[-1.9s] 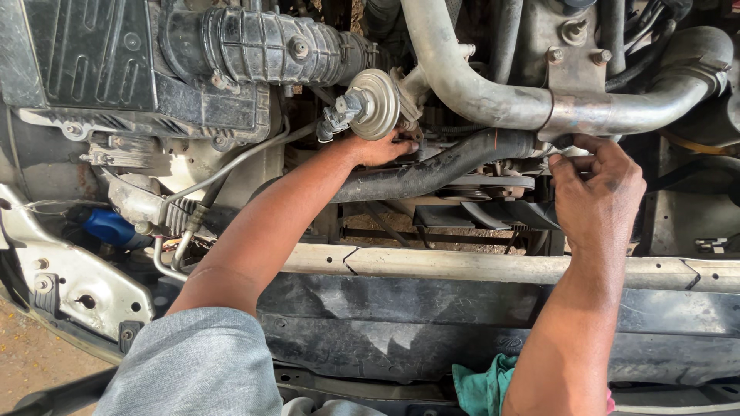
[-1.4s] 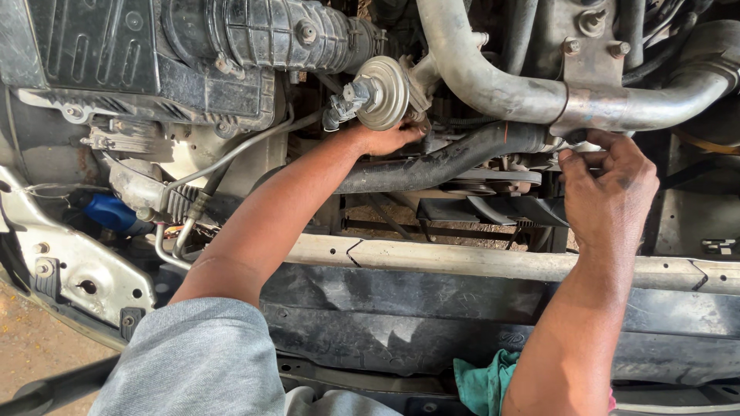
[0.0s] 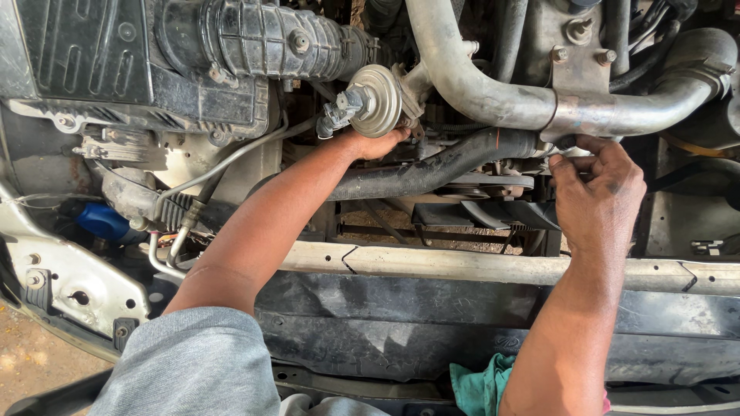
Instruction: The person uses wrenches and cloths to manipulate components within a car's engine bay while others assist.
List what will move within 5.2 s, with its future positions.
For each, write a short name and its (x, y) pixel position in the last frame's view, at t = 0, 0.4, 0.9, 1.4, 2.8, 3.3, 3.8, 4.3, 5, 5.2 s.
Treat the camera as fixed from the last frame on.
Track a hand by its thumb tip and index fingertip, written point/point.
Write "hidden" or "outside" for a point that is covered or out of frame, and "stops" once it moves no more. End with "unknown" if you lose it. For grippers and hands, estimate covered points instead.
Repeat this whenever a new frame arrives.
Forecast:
small metal wrench: hidden hidden (402, 137) (402, 135) (403, 128) (400, 130) (394, 131) (421, 172) hidden hidden
left hand: (406, 133)/(404, 127) (411, 139)/(405, 130) (420, 148)/(403, 116) (415, 146)/(404, 121) (415, 140)/(410, 126) (415, 139)/(414, 130) (409, 139)/(381, 134) (446, 211)/(443, 198) (433, 210)/(459, 173) (433, 210)/(454, 172)

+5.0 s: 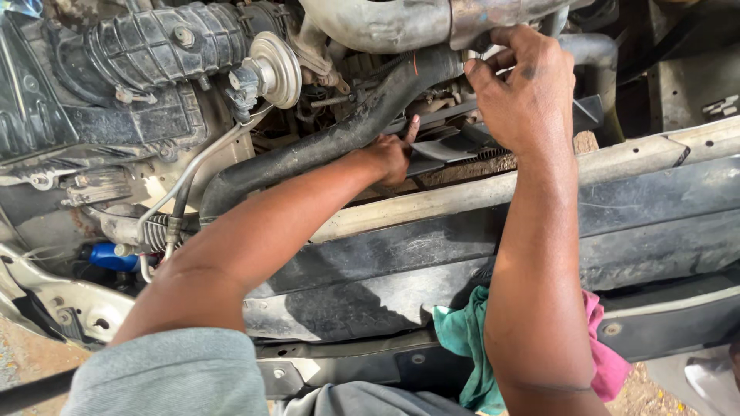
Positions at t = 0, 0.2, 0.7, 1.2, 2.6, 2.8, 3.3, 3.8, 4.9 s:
left hand: (399, 164)/(416, 119) (402, 165)/(414, 120) (399, 168)/(411, 121) (395, 164)/(413, 119) (319, 114)/(312, 104) (322, 107)/(322, 106) (349, 111)/(341, 104) (351, 97)/(352, 95) (353, 119)/(350, 101)
right hand: (475, 66)/(493, 41) (472, 70)/(491, 46) (470, 69)/(491, 41) (471, 68)/(488, 43) (470, 66)/(480, 42) (477, 68)/(484, 42) (476, 68)/(483, 43) (479, 69)/(487, 44) (494, 8)/(487, 16)

